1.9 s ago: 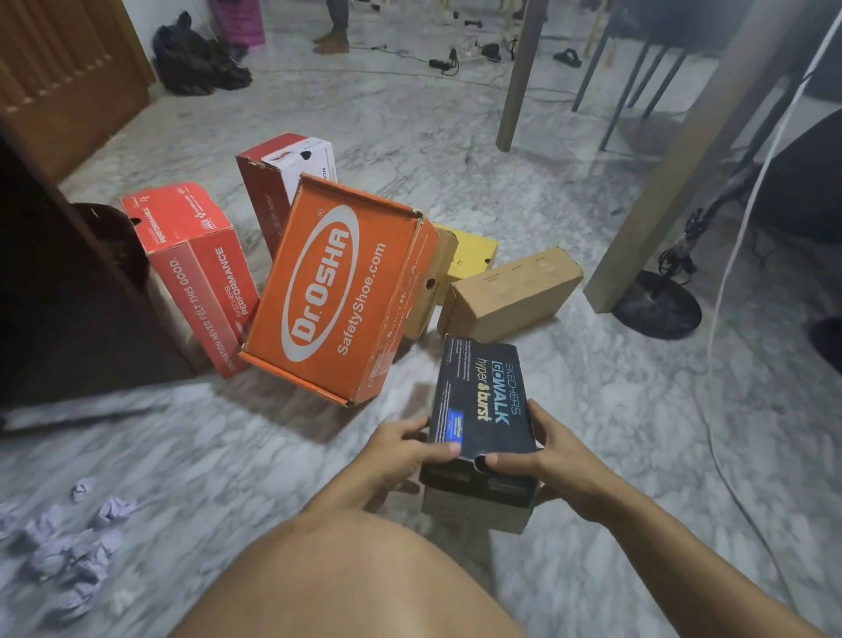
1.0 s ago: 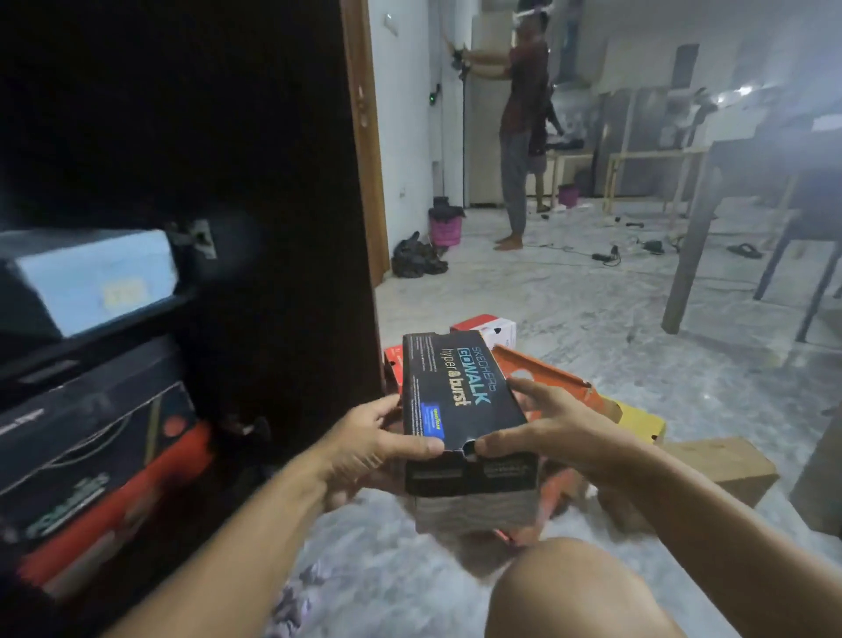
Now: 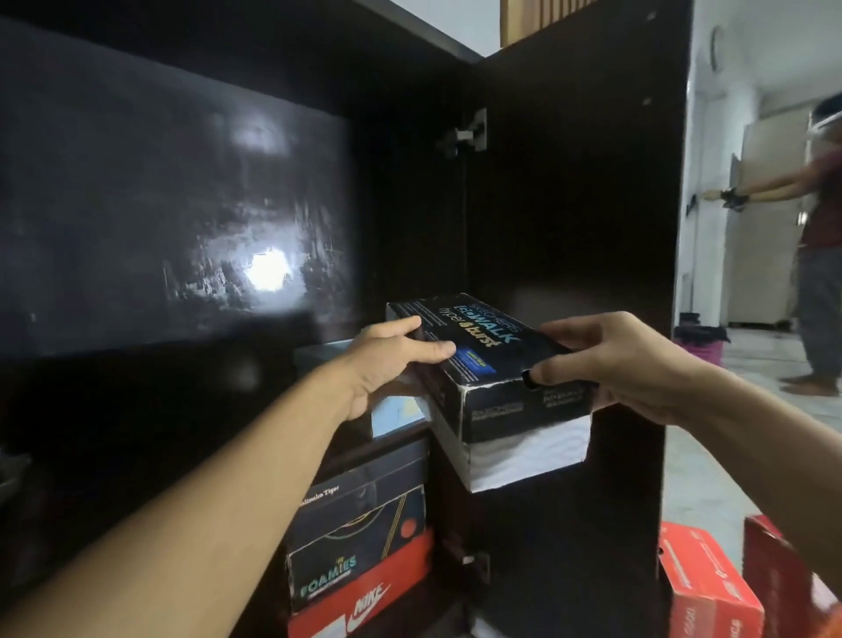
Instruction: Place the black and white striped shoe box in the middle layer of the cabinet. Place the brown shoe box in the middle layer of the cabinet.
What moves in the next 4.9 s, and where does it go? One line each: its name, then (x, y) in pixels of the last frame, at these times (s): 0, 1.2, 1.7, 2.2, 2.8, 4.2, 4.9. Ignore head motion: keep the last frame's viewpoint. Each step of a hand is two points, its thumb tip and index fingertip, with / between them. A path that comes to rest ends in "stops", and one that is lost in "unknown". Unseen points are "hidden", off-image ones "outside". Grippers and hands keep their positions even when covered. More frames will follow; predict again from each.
black and white striped shoe box: (489, 388) (398, 325) (409, 323) (393, 339) stops
left hand: (466, 355)/(431, 318) (399, 313)/(368, 293) (416, 314)/(382, 280) (737, 486)/(683, 440) outside outside outside
right hand: (535, 381)/(528, 348) (407, 299)/(424, 297) (453, 311)/(466, 306) (806, 479)/(818, 478) outside unknown

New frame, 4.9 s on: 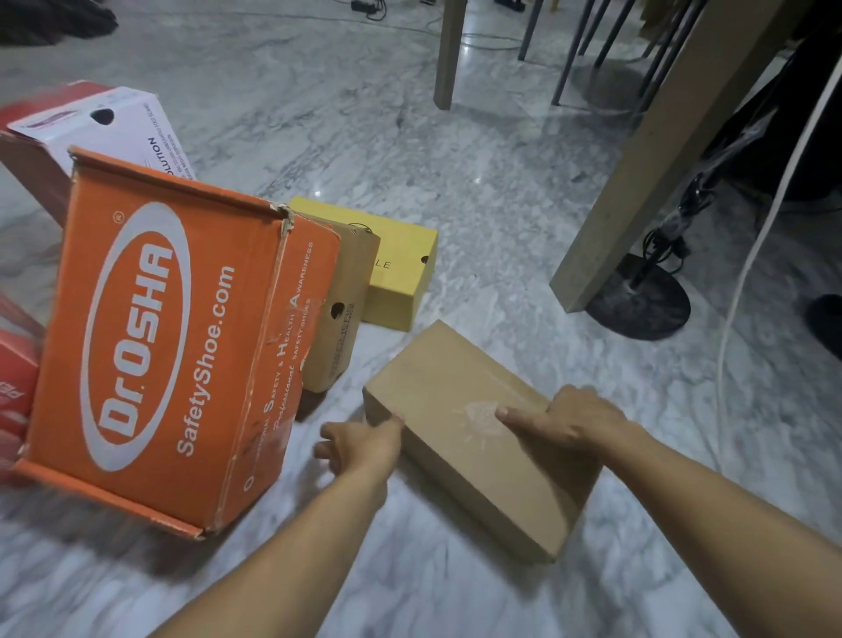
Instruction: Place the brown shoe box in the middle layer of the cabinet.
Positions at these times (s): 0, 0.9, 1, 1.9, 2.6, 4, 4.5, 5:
plain brown shoe box: (482, 437) (453, 466) (437, 503) hidden hidden hidden hidden hidden
left hand: (402, 416)/(341, 427) (441, 602)/(338, 360) outside/(288, 339) unknown
right hand: (497, 407)/(556, 413) outside/(508, 358) outside/(520, 345) unknown

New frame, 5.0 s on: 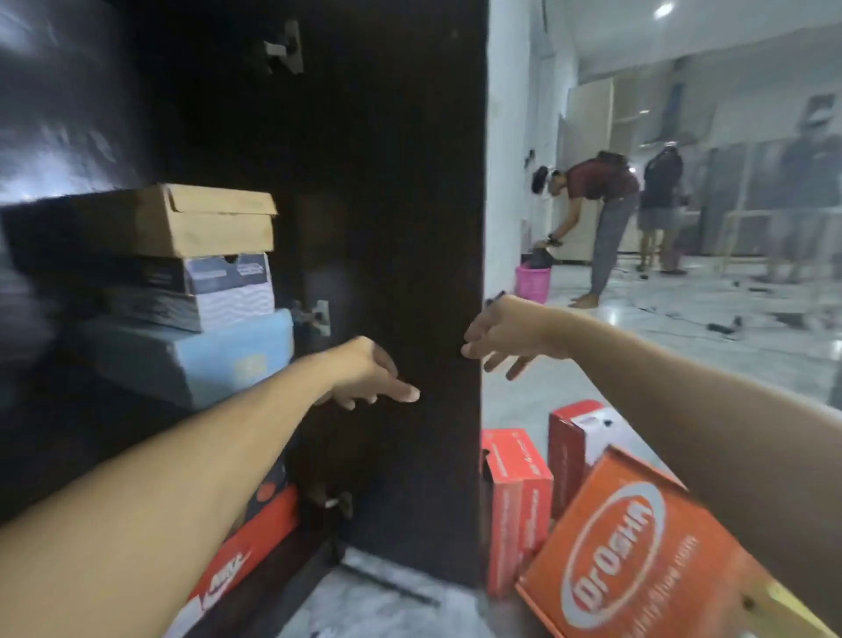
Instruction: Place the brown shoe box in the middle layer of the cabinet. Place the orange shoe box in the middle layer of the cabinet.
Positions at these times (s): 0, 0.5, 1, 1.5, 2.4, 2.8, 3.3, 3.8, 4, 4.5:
orange Dr. OSHA shoe box: (638, 559) (638, 559) (643, 571) (642, 572) (601, 630) (410, 607) (94, 603) outside outside outside
left hand: (419, 393)/(399, 383) (637, 540)/(607, 522) outside/(595, 621) outside outside outside outside outside outside outside
right hand: (466, 350)/(466, 347) (713, 510)/(722, 509) (725, 547)/(716, 489) (721, 553)/(699, 486) (676, 560)/(666, 478) (509, 514)/(514, 441) (294, 449)/(323, 381) (177, 416)/(198, 373) (127, 391)/(191, 360) (78, 434)/(92, 391)

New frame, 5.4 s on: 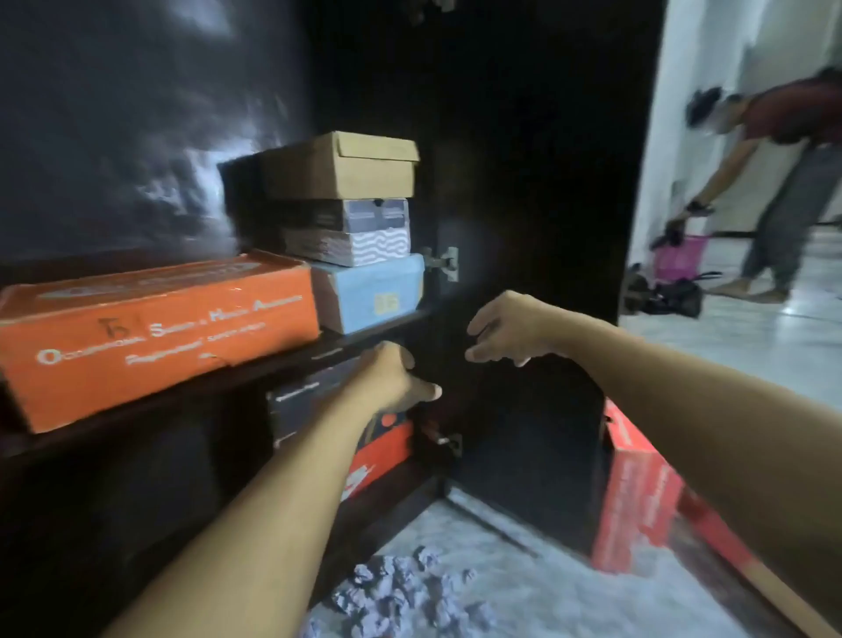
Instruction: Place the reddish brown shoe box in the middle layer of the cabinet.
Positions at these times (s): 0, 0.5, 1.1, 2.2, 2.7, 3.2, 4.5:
red and brown Skechers Performance shoe box: (750, 566) (750, 566) outside outside outside (827, 474) (188, 222)
left hand: (438, 388)/(412, 374) (725, 523)/(696, 505) (814, 563)/(774, 524) (824, 587)/(761, 531) (816, 557)/(776, 479) (700, 502)/(639, 395) (134, 212)/(40, 186)
right hand: (468, 358)/(469, 338) (837, 499)/(834, 482) outside outside outside outside (283, 184)/(319, 182)

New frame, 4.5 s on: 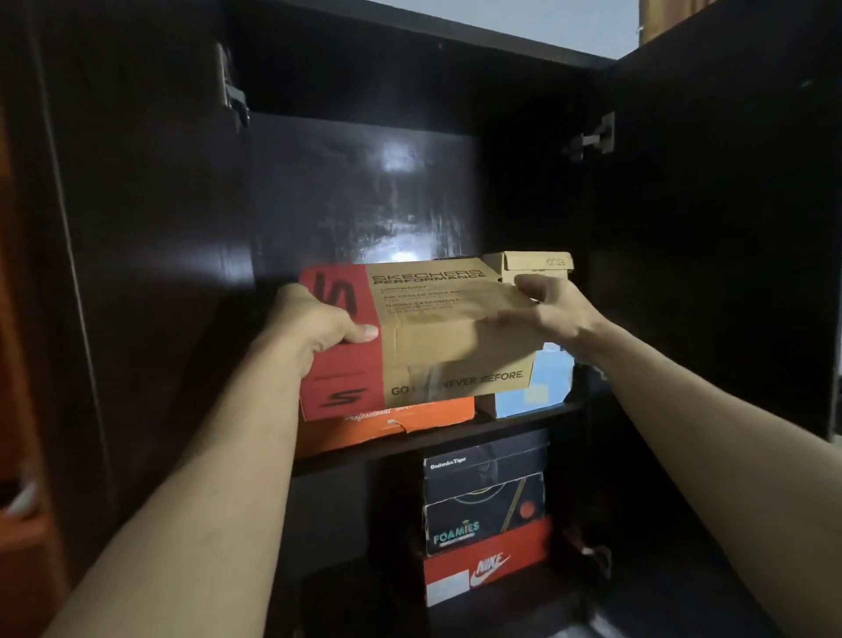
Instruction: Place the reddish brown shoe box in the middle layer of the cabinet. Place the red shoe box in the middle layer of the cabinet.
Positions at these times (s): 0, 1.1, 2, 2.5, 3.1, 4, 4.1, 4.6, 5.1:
red and brown Skechers Performance shoe box: (414, 335) (381, 334) (388, 332) stops
left hand: (394, 334)/(341, 311) (342, 380)/(306, 335) (699, 504)/(659, 468) outside outside outside outside outside outside
right hand: (483, 316)/(502, 307) (456, 347)/(440, 324) (766, 463)/(772, 447) outside outside outside outside outside outside

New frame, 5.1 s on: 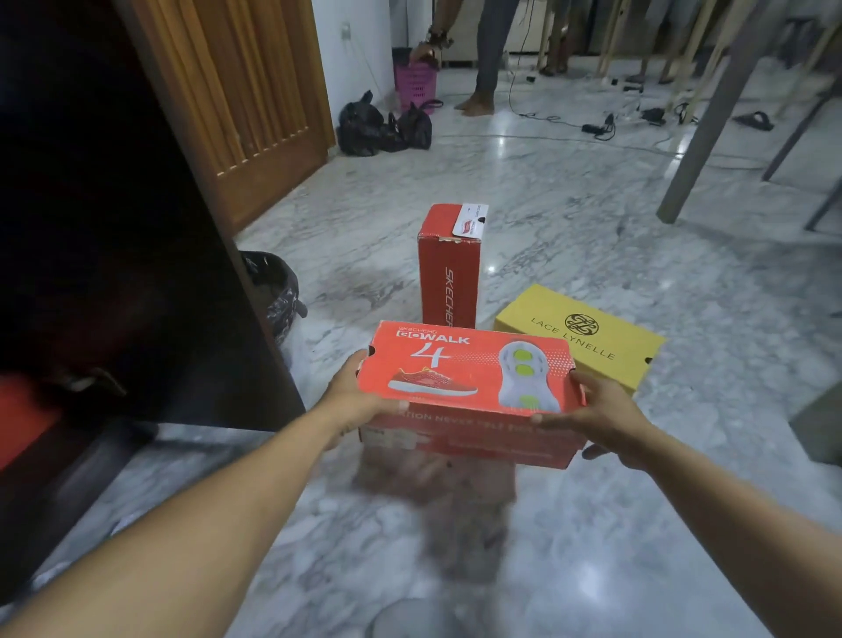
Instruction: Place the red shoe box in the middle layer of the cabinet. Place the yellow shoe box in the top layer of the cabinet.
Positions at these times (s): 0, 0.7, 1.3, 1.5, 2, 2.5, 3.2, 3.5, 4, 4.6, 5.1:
red GoWalk 4 shoe box: (471, 388) (68, 310) hidden hidden hidden hidden hidden hidden hidden hidden hidden
left hand: (407, 411)/(370, 354) outside unknown
right hand: (527, 425)/(551, 391) (425, 323)/(483, 191) unknown

